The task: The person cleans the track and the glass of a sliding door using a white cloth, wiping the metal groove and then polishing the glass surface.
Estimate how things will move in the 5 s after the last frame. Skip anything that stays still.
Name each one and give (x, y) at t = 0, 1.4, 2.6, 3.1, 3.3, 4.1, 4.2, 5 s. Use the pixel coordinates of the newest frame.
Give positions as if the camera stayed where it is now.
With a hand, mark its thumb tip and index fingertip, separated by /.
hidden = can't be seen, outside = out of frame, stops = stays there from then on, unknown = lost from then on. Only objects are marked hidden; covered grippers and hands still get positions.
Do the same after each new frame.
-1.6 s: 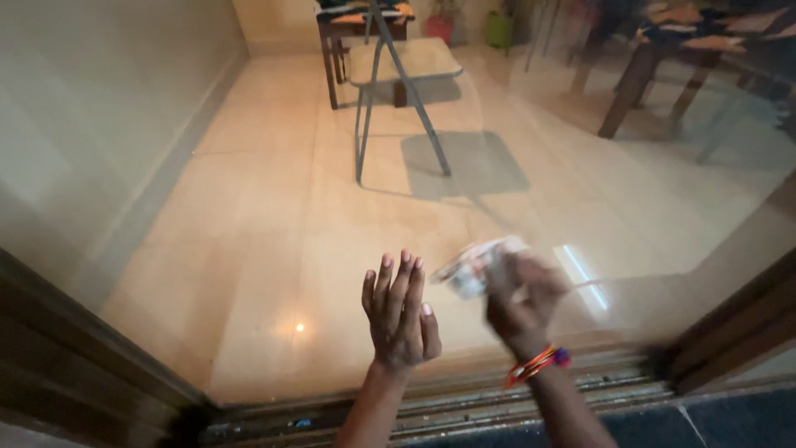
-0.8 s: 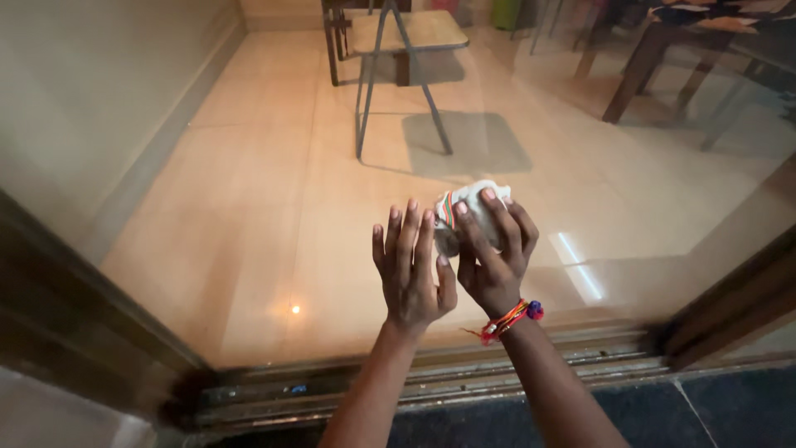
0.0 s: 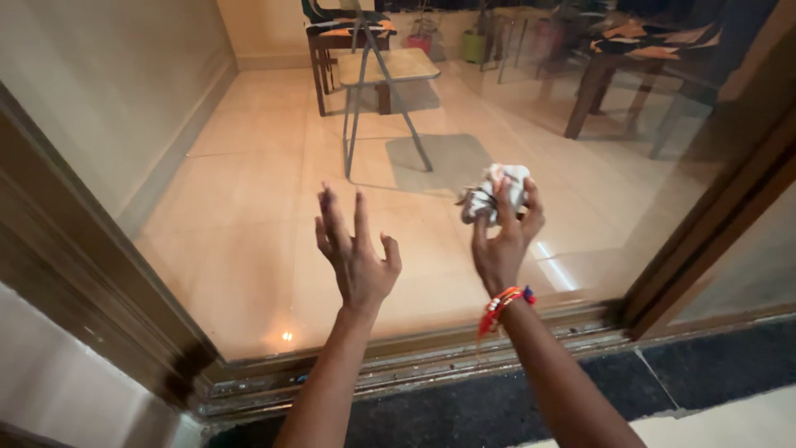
white cloth with orange stripes: (496, 194) (519, 200) (445, 140) (479, 158) (484, 143) (508, 180) (509, 171) (436, 213)
left hand: (383, 234)/(358, 190) (417, 243)/(395, 195) (449, 237)/(418, 196) (407, 238)/(379, 191) (422, 217)/(392, 172) (397, 246)/(392, 197) (404, 249)/(390, 195) (384, 241)/(371, 196)
right hand: (480, 215)/(497, 179) (506, 219)/(530, 198) (457, 172)/(444, 133) (473, 182)/(475, 146) (471, 177)/(472, 139) (500, 197)/(492, 181) (492, 187)/(501, 163) (434, 245)/(419, 210)

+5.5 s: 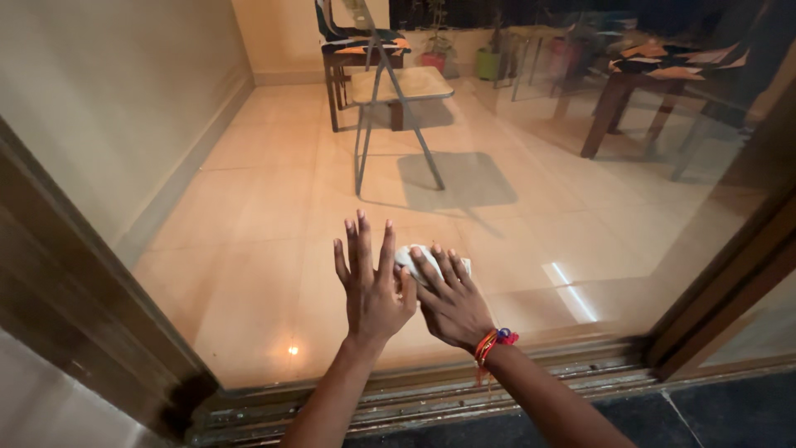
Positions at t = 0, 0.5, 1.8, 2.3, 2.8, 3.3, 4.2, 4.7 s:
white cloth with orange stripes: (427, 264) (506, 191) (414, 259) (469, 198) (439, 283) (521, 192) (475, 228) (447, 289)
left hand: (404, 268)/(388, 222) (400, 271)/(387, 225) (400, 270)/(392, 223) (406, 279)/(402, 231) (406, 272)/(409, 223) (410, 281)/(410, 233) (405, 305)/(418, 261) (411, 316)/(425, 281)
right hand: (420, 299)/(404, 267) (496, 215)/(507, 172) (417, 295)/(402, 273) (474, 239)/(464, 198) (443, 312)/(427, 300) (510, 231)/(512, 200) (481, 257)/(470, 225) (460, 316)/(447, 301)

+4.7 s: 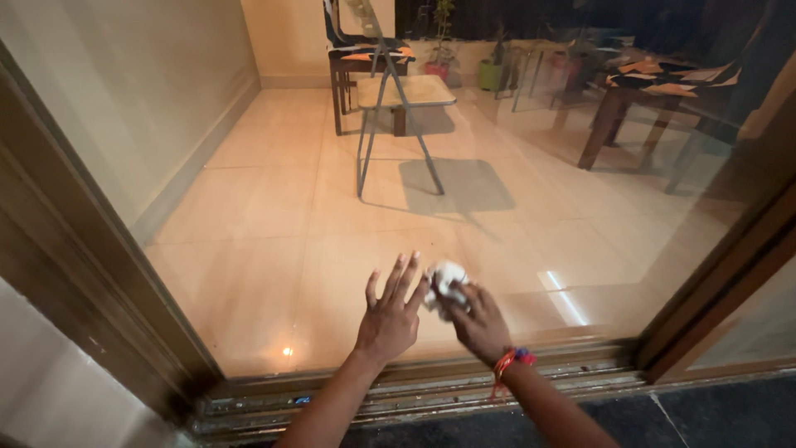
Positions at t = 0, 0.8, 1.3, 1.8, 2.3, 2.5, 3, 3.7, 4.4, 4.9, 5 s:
white cloth with orange stripes: (445, 286) (458, 229) (414, 307) (405, 361) (416, 287) (409, 247) (407, 319) (409, 350) (424, 238) (442, 325) (439, 335)
left hand: (411, 311)/(426, 277) (435, 295)/(440, 244) (409, 343)/(398, 311) (410, 385)/(384, 362) (404, 309)/(389, 290) (404, 272)/(389, 241) (404, 334)/(392, 324) (400, 367)/(392, 352) (428, 276)/(419, 234) (436, 341)/(437, 320) (436, 353)/(436, 333)
right hand: (458, 313)/(446, 298) (445, 273)/(445, 239) (422, 340)/(406, 321) (425, 396)/(406, 382) (418, 318)/(403, 296) (414, 290)/(408, 261) (421, 357)/(405, 333) (428, 379)/(406, 358) (431, 277)/(433, 254) (451, 350)/(448, 335) (449, 362)/(445, 348)

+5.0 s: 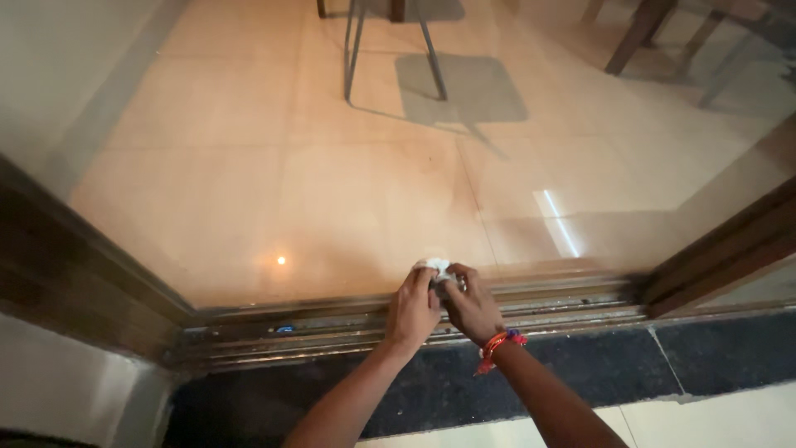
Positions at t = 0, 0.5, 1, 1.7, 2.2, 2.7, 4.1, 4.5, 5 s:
white cloth with orange stripes: (437, 271) (432, 290) (450, 233) (478, 227) (463, 280) (462, 277) (532, 210) (511, 277) (503, 279)
left hand: (432, 292)/(433, 270) (436, 321)/(429, 290) (460, 273)/(449, 230) (476, 281)/(480, 228) (466, 319)/(464, 278) (464, 317)/(464, 277) (520, 267)/(526, 224) (490, 312)/(502, 278) (490, 295)/(483, 272)
right hand: (445, 299)/(442, 285) (447, 319)/(438, 300) (461, 261)/(461, 241) (478, 266)/(479, 239) (467, 317)/(471, 285) (463, 313)/(471, 285) (484, 245)/(519, 220) (486, 298)/(504, 279) (482, 283)/(510, 277)

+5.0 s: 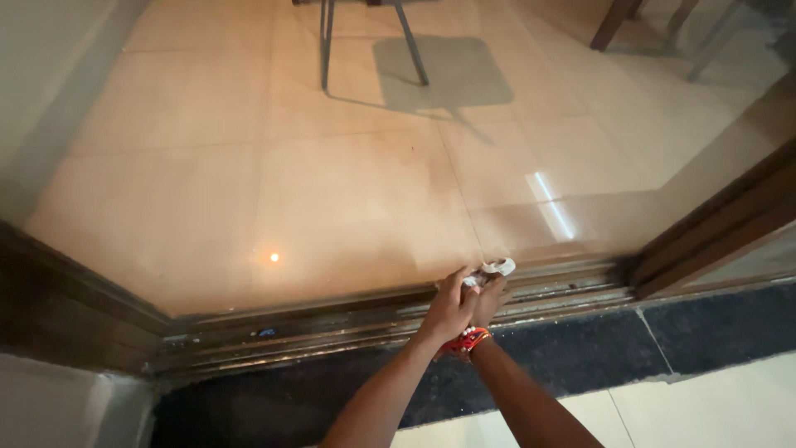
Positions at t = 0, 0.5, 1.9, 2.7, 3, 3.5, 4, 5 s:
white cloth with orange stripes: (489, 273) (544, 196) (603, 139) (384, 117) (454, 71) (627, 78) (466, 131) (492, 51)
left hand: (475, 290)/(467, 266) (514, 246)/(501, 201) (563, 258)/(560, 178) (338, 135)/(275, 52) (384, 152)/(333, 63) (389, 178)/(355, 80) (390, 178)/(359, 85) (371, 210)/(371, 126)
right hand: (468, 277)/(497, 270) (502, 229)/(485, 204) (514, 186)/(583, 141) (375, 197)/(349, 139) (433, 156)/(427, 86) (545, 135)/(620, 78) (447, 196)/(440, 153) (472, 138)/(493, 70)

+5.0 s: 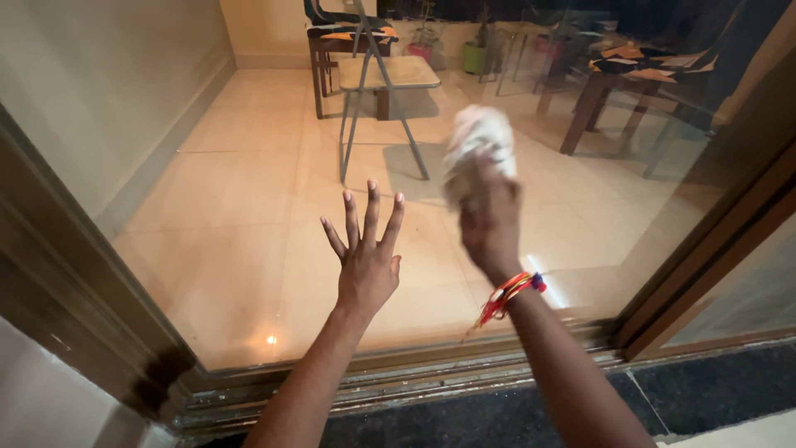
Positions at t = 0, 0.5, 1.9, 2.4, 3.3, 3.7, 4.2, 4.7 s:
white cloth with orange stripes: (480, 152) (500, 246) (382, 136) (320, 130) (299, 200) (262, 14) (240, 166) (226, 187)
left hand: (396, 259)/(401, 197) (395, 265)/(407, 205) (303, 229)/(267, 175) (261, 239)/(203, 179) (227, 366)/(177, 317) (220, 368)/(179, 308) (213, 279)/(131, 224) (239, 291)/(168, 240)
right hand: (470, 207)/(482, 163) (496, 270)/(490, 246) (358, 171)/(352, 155) (308, 161)/(287, 132) (294, 225)/(269, 205) (249, 76)/(211, 17) (241, 208)/(198, 172) (232, 222)/(180, 192)

